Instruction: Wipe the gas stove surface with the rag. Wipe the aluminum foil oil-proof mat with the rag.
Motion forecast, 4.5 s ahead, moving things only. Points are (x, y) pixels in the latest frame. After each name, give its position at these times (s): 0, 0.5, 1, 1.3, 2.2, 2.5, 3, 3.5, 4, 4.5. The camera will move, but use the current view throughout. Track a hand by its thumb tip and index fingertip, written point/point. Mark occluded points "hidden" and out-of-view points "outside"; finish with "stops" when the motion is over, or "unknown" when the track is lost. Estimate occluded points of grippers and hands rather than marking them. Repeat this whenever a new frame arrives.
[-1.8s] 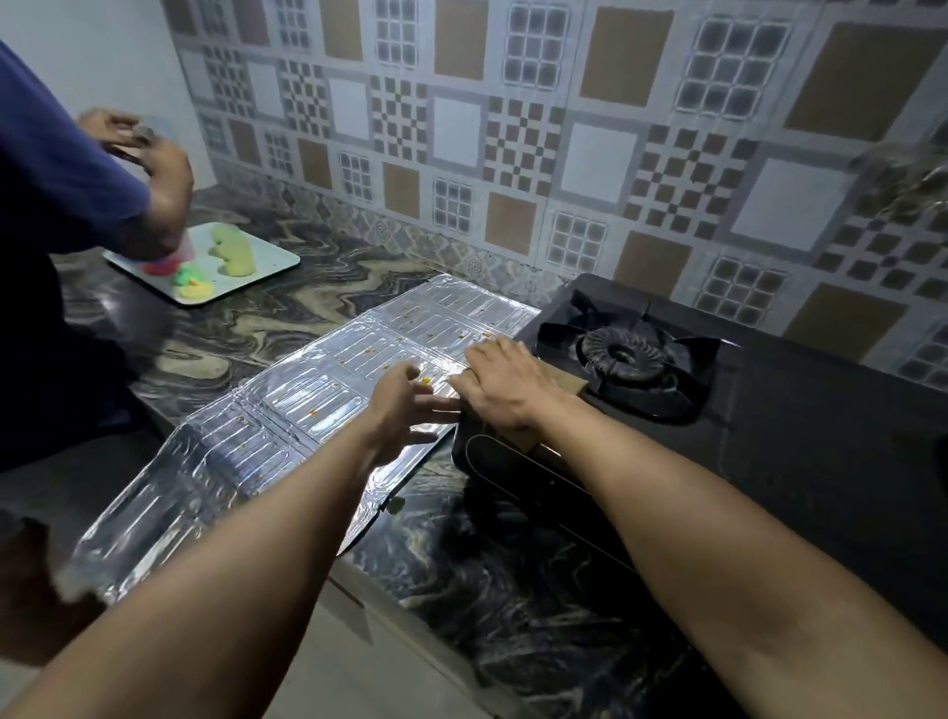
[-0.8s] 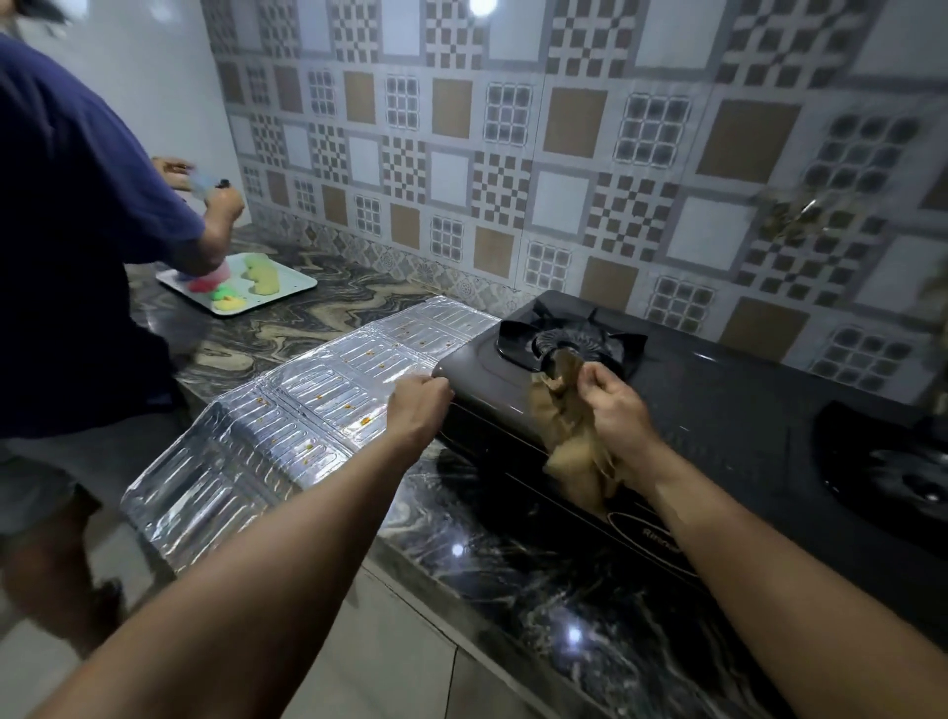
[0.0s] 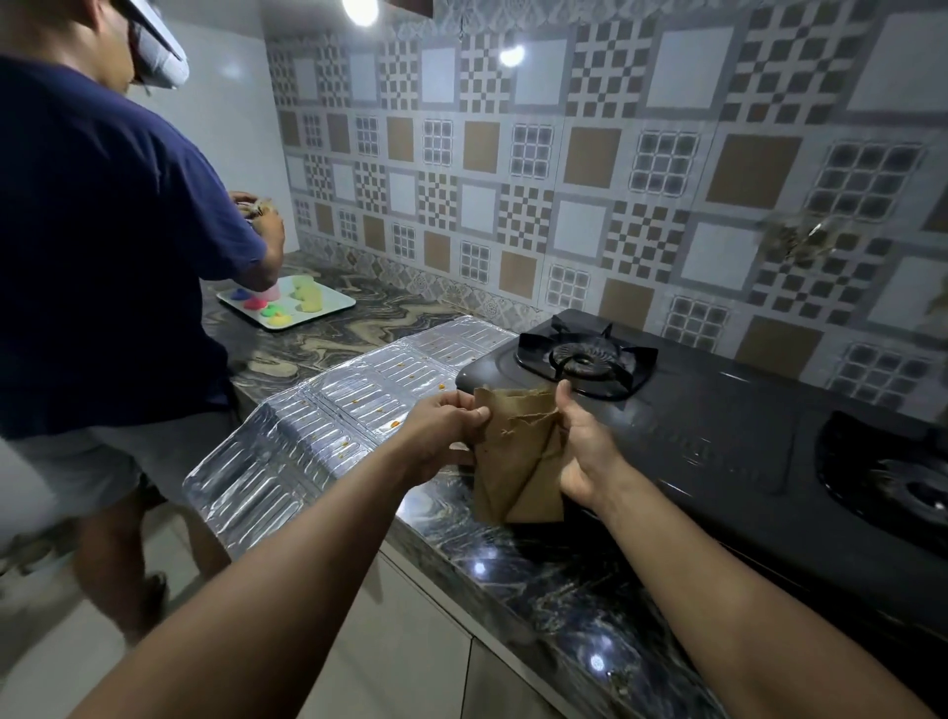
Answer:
brown rag: (518, 452) (468, 443) (457, 419) (458, 414) (422, 428) (391, 447) (388, 431) (390, 380) (360, 395) (323, 440)
left hand: (489, 415)/(481, 412) (425, 418)/(409, 410) (463, 414)/(436, 423) (461, 427)/(440, 429) (357, 400)/(365, 388) (361, 361)/(359, 353) (366, 353)/(363, 357) (352, 410)/(365, 397) (236, 511)/(233, 528) (190, 481)/(221, 477)
right hand: (541, 378)/(517, 407) (482, 437)/(478, 408) (471, 393)/(463, 392) (459, 388)/(455, 383) (466, 396)/(474, 403) (430, 447)/(456, 445) (391, 413)/(395, 418) (422, 348)/(401, 366) (371, 370)/(357, 362) (330, 450)/(341, 440)

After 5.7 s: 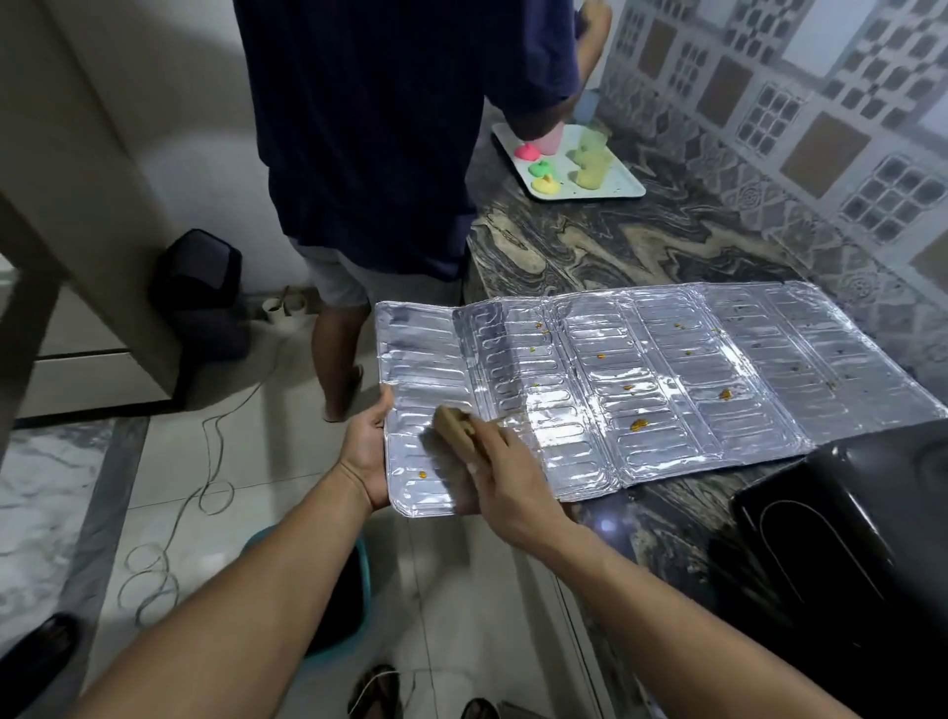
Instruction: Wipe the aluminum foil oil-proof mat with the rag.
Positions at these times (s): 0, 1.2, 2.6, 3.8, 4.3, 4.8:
brown rag: (458, 436) (547, 421) (557, 399) (536, 353) (427, 345) (426, 367)
left hand: (396, 383)/(453, 401) (388, 387)/(452, 399) (414, 400)/(423, 393) (403, 369)/(439, 382) (391, 359)/(436, 373) (383, 346)/(432, 360)
right hand: (471, 459)/(466, 420) (568, 433)/(550, 405) (566, 420)/(578, 409) (538, 367)/(552, 343) (438, 361)/(429, 341) (441, 384)/(432, 374)

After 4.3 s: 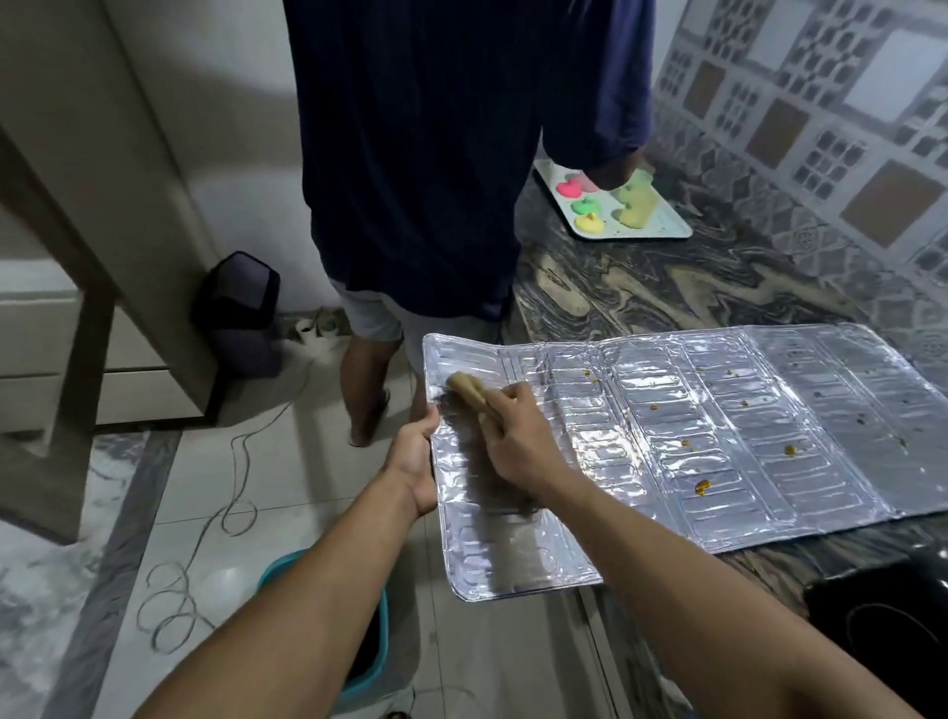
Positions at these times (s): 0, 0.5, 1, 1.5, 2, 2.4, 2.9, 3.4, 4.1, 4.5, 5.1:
brown rag: (472, 394) (471, 419) (621, 401) (573, 373) (530, 359) (469, 354) (486, 414) (525, 444) (676, 443) (688, 459) (623, 452)
aluminum foil oil-proof mat: (704, 430) (706, 434) (712, 435) (697, 434) (685, 430) (686, 430) (695, 421) (700, 432) (695, 438) (686, 433) (660, 424)
left hand: (435, 407)/(480, 424) (427, 394)/(476, 410) (459, 401)/(484, 418) (461, 415)/(474, 419) (459, 421)/(474, 423) (462, 422)/(478, 420) (442, 429)/(475, 420) (448, 401)/(472, 408) (614, 471)/(591, 411) (632, 505)/(593, 419) (598, 509)/(558, 399)
right hand: (483, 412)/(474, 389) (486, 438)/(477, 426) (637, 419)/(640, 396) (574, 379)/(583, 361) (539, 357)/(543, 351) (481, 368)/(476, 354) (505, 416)/(489, 409) (541, 451)/(525, 422) (684, 456)/(695, 431) (702, 479)/(704, 447) (624, 483)/(611, 454)

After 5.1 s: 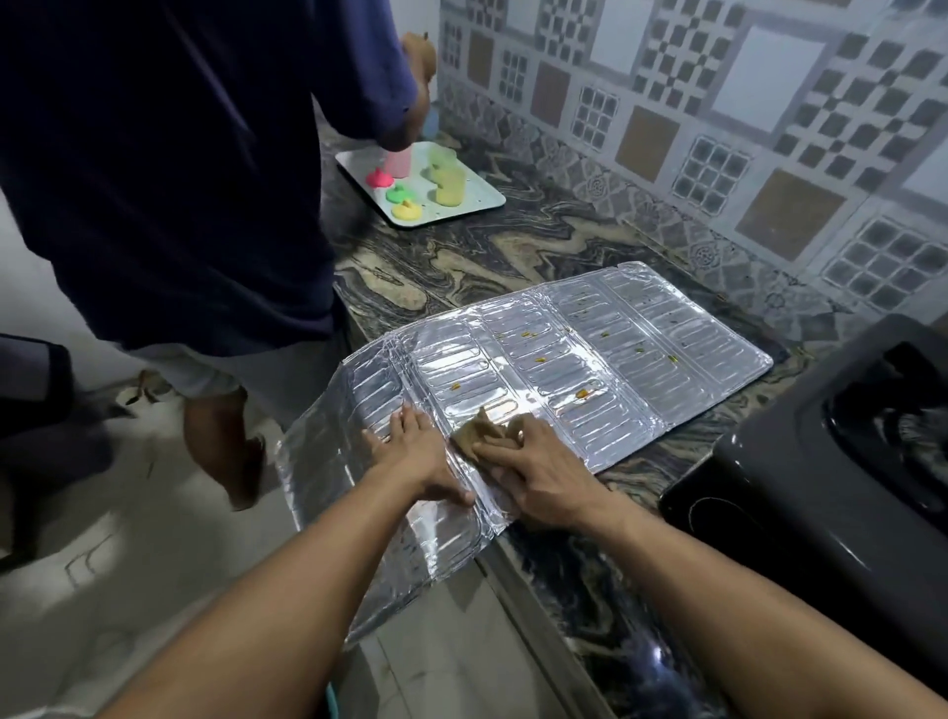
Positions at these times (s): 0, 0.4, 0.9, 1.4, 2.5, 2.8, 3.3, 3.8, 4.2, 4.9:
brown rag: (483, 437) (525, 399) (591, 383) (564, 362) (512, 326) (483, 321) (413, 333) (429, 327) (429, 354) (504, 380)
left hand: (477, 500)/(413, 403) (478, 487)/(417, 404) (479, 489)/(421, 421) (472, 452)/(418, 430) (460, 443)/(407, 355) (460, 442)/(408, 358) (460, 443)/(411, 367) (460, 442)/(409, 360) (460, 441)/(378, 342) (461, 437)/(384, 349)
right hand: (491, 468)/(474, 443) (525, 422)/(512, 403) (589, 411)/(585, 390) (567, 382)/(560, 367) (510, 338)/(506, 335) (487, 334)/(487, 330) (424, 338)/(412, 325) (433, 345)/(420, 330) (432, 377)/(415, 353) (513, 350)/(502, 343)

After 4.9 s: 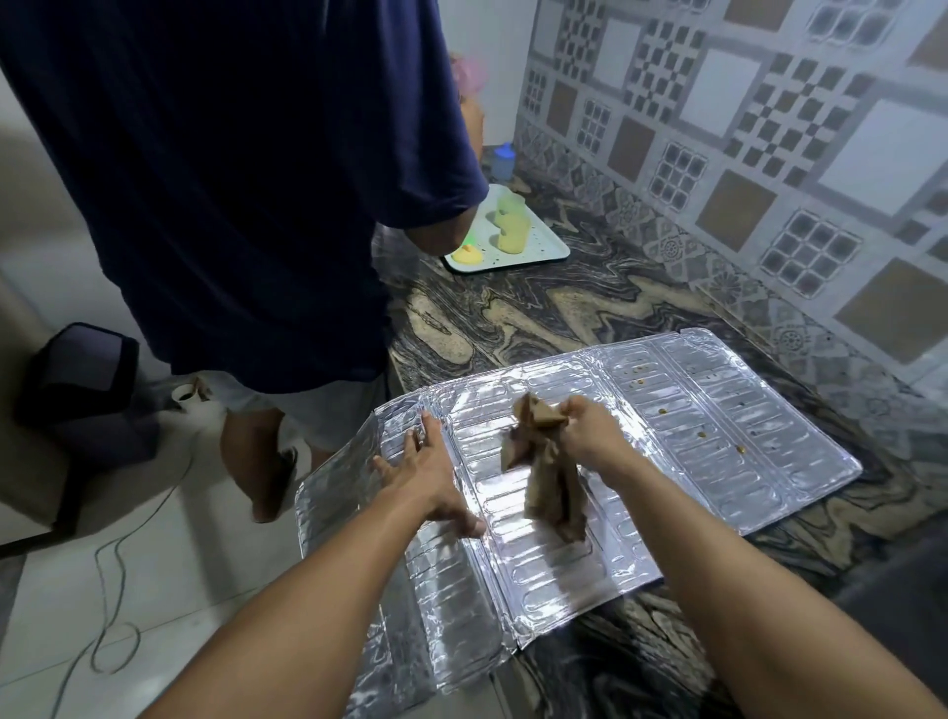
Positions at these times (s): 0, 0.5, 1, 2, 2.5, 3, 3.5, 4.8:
brown rag: (545, 463) (559, 449) (508, 438) (513, 373) (510, 412) (574, 435) (645, 462) (616, 411)
aluminum foil oil-proof mat: (551, 474) (555, 475) (555, 477) (558, 468) (551, 466) (521, 491) (498, 505) (451, 509)
left hand: (488, 525)/(420, 409) (487, 526)/(424, 411) (489, 528)/(425, 412) (490, 522)/(422, 407) (483, 524)/(431, 411) (492, 511)/(439, 415) (515, 551)/(474, 432) (510, 537)/(469, 422)
right hand: (560, 430)/(549, 421) (567, 433)/(587, 418) (510, 474)/(496, 433) (514, 386)/(517, 360) (510, 436)/(515, 400) (551, 455)/(583, 426) (628, 485)/(656, 463) (605, 425)/(624, 404)

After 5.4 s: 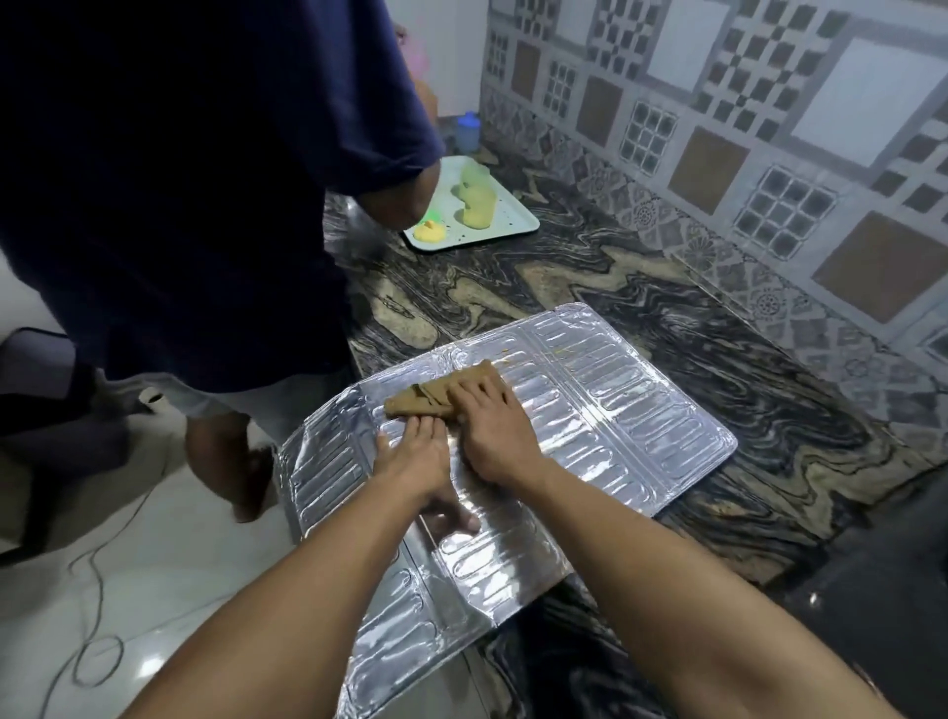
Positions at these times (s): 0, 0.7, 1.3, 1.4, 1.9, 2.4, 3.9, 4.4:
brown rag: (447, 393) (553, 352) (414, 372) (456, 354) (530, 366) (580, 411) (513, 366) (510, 354)
aluminum foil oil-proof mat: (415, 497) (402, 502) (405, 505) (405, 506) (408, 493) (405, 493) (362, 535) (353, 533)
left hand: (478, 525)/(433, 408) (477, 532)/(432, 414) (481, 519)/(432, 411) (478, 522)/(432, 406) (478, 521)/(430, 406) (476, 523)/(431, 405) (495, 497)/(446, 390) (494, 493)/(444, 390)
right hand: (464, 414)/(451, 386) (575, 363)/(577, 349) (432, 402)/(404, 373) (461, 377)/(442, 352) (530, 399)/(523, 351) (565, 447)/(574, 395) (498, 380)/(505, 349) (510, 363)/(502, 338)

